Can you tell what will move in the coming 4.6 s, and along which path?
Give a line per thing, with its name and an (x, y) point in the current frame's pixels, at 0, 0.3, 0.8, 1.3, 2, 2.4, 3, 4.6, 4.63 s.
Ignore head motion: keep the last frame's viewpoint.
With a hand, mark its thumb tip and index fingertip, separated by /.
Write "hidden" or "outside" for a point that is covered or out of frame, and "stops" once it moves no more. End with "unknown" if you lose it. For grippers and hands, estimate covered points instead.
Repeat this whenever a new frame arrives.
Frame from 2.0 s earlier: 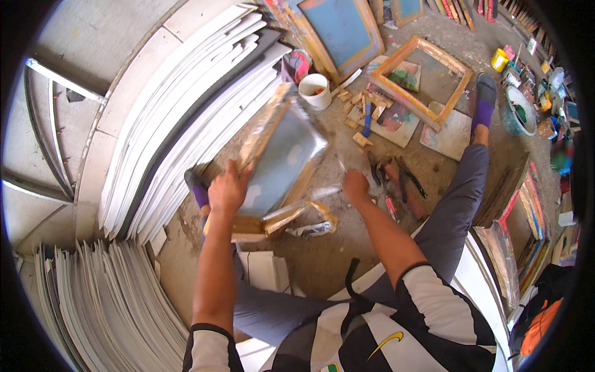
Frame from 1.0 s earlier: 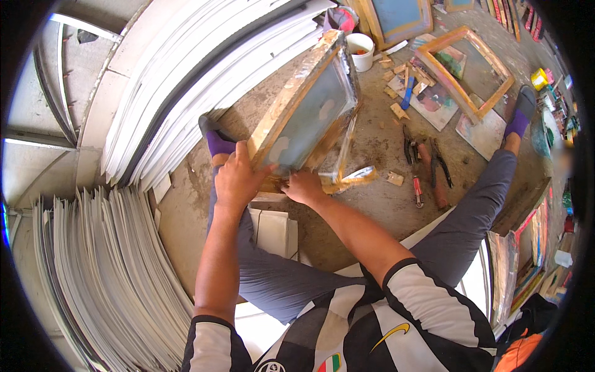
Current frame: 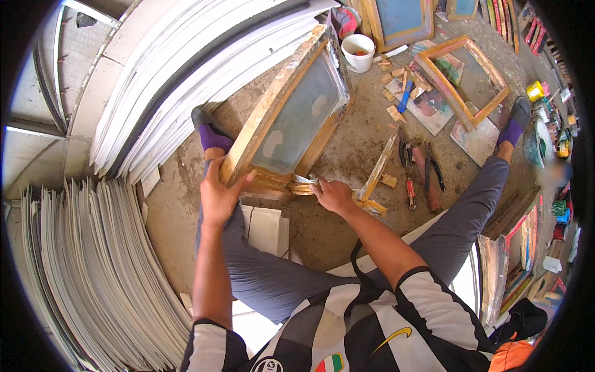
wooden screen-printing frame with blue mesh and two pale spots: (296, 119) (295, 117) (266, 112) (300, 120) (309, 111) (305, 112) (303, 111) stops
crumpled strip of brown and silver tape: (364, 197) (363, 197) (359, 188) (349, 200) stops
thin metal blade: (305, 180) (304, 181) (284, 180) (253, 183) (260, 156) (254, 154) (247, 151) hidden hidden
left hand: (251, 175)/(227, 159) (269, 184)/(255, 180) (227, 159)/(228, 161) (263, 78)/(228, 105) (266, 102)/(237, 92) (235, 110)/(225, 113) (230, 108)/(223, 113) (237, 103)/(225, 111) (237, 103)/(225, 111)
right hand: (313, 187)/(322, 182) (316, 192)/(320, 190) (305, 190)/(304, 183) (265, 195)/(258, 179) (279, 176)/(275, 158) (229, 164)/(230, 141) (254, 172)/(240, 162) (271, 155)/(281, 153) (266, 159)/(278, 158)

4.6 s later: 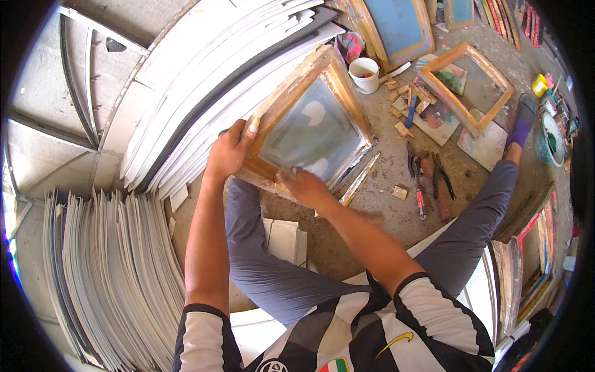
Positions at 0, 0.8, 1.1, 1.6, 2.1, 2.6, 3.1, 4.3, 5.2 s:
wooden screen-printing frame with blue mesh and two pale spots: (310, 130) (310, 135) (310, 134) (311, 134) (301, 138) (314, 139) (328, 142) (317, 136) (317, 135)
crumpled strip of brown and silver tape: (347, 197) (330, 214) (344, 215) (365, 220) stops
thin metal blade: hidden (317, 195) (330, 195) (325, 191) (317, 203) (342, 209) (343, 201) (335, 203) (326, 197)
left hand: (256, 125)/(247, 132) (264, 132)/(243, 134) (264, 132)/(242, 134) (265, 137)/(242, 139) (250, 140)/(230, 143) (263, 137)/(240, 137) (284, 143)/(256, 131) (239, 153)/(227, 154) (243, 171)/(228, 160)
right hand: (283, 174)/(295, 175) (332, 208)/(336, 206) (362, 207)/(365, 207) (337, 183)/(345, 175) (327, 212)/(329, 209) (359, 216)/(360, 212) (350, 196)/(353, 190) (342, 203)/(346, 202) (331, 201)/(333, 199)

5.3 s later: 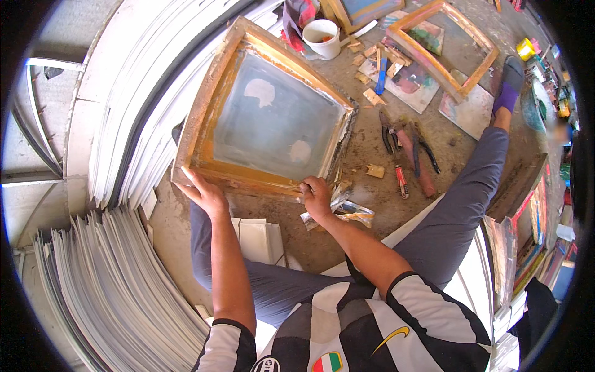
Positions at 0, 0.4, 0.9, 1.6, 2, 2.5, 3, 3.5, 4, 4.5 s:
wooden screen-printing frame with blue mesh and two pale spots: (272, 117) (272, 117) (277, 116) (287, 116) (283, 113) (241, 133) (277, 152) (276, 142) (259, 144) (268, 145)
left hand: (195, 176)/(176, 169) (204, 186)/(183, 175) (204, 189)/(188, 180) (212, 183)/(190, 176) (257, 184)/(240, 181) (207, 173)/(207, 179) (250, 112)/(228, 125) (229, 185)/(213, 171) (179, 192)/(199, 192) (141, 108)/(173, 121)
right hand: (300, 188)/(301, 184) (295, 196)/(298, 188) (294, 188)/(298, 186) (299, 188)/(311, 185) (317, 186)/(321, 186) (296, 207)/(301, 205) (249, 217)/(253, 217) (239, 195)/(236, 188) (229, 209)/(225, 193) (199, 152)/(207, 143)

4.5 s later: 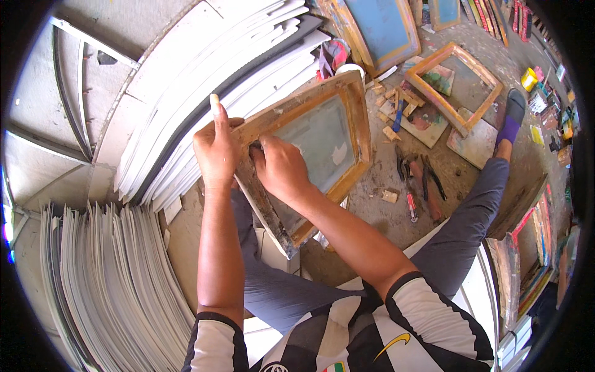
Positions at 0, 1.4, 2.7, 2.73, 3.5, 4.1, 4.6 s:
wooden screen-printing frame with blue mesh and two pale spots: (311, 153) (305, 142) (290, 160) (288, 160) (315, 162) (314, 167) (311, 167)
crumpled strip of brown and silver tape: (325, 237) (325, 237) (340, 212) (343, 210) (355, 194) (341, 210) (344, 216)
left hand: (222, 105)/(237, 124) (227, 107)/(233, 115) (214, 138)/(221, 144) (212, 142)/(220, 149) (230, 177)/(236, 172) (240, 183)/(243, 182) (239, 186)/(244, 181)
right hand: (255, 152)/(262, 146) (258, 169)/(253, 159) (355, 190)/(356, 181) (360, 188)/(362, 178) (383, 151)/(392, 140) (350, 238)/(347, 230) (362, 235)/(353, 227)

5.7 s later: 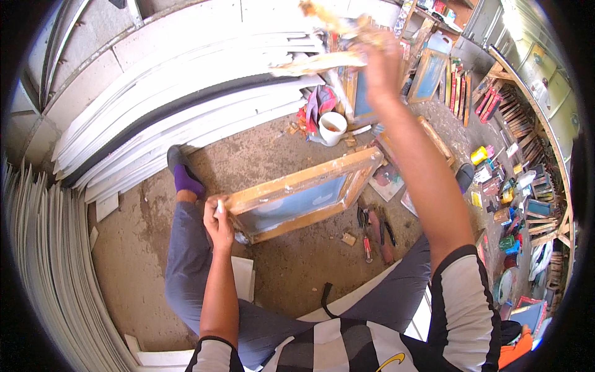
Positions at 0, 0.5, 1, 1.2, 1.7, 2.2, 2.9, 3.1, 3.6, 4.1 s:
wooden screen-printing frame with blue mesh and two pale spots: (297, 198) (290, 200) (292, 200) (301, 194) (301, 202) (299, 202) (302, 200) (299, 201) (306, 201) (310, 208)
crumpled strip of brown and silver tape: (339, 42) (296, 117) (302, 108) (305, 115) (308, 149) stops
left hand: (222, 203)/(226, 200) (224, 213)/(226, 209) (240, 214)/(231, 213) (275, 202)/(260, 196) (300, 194)/(282, 195) (301, 196)/(283, 200) (303, 197)/(284, 201) (303, 198)/(284, 201) (301, 209)/(289, 194) (303, 211)/(284, 200)
right hand: (359, 45)/(367, 34) (302, 108)/(315, 105) (305, 107)/(307, 100) (305, 103)/(312, 100) (304, 105)/(310, 105) (301, 108)/(309, 112) (306, 107)/(311, 101) (306, 117)/(306, 107) (322, 110)/(324, 108) (388, 163)/(387, 157)

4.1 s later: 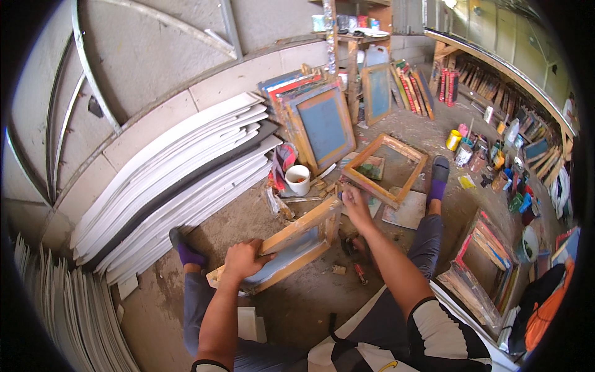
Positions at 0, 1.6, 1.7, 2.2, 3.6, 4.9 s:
wooden screen-printing frame with blue mesh and two pale spots: (284, 253) (293, 234) (293, 233) (295, 232) (288, 234) (292, 220)
left hand: (274, 256)/(259, 252) (238, 264)/(248, 263) (239, 263)/(249, 262) (241, 259)/(249, 256) (239, 259)/(215, 248) (236, 239)/(219, 228)
right hand: (343, 193)/(343, 188) (351, 209)/(350, 207) (352, 209)/(351, 208) (355, 208)/(355, 205) (354, 216)/(349, 211) (358, 213)/(361, 202)

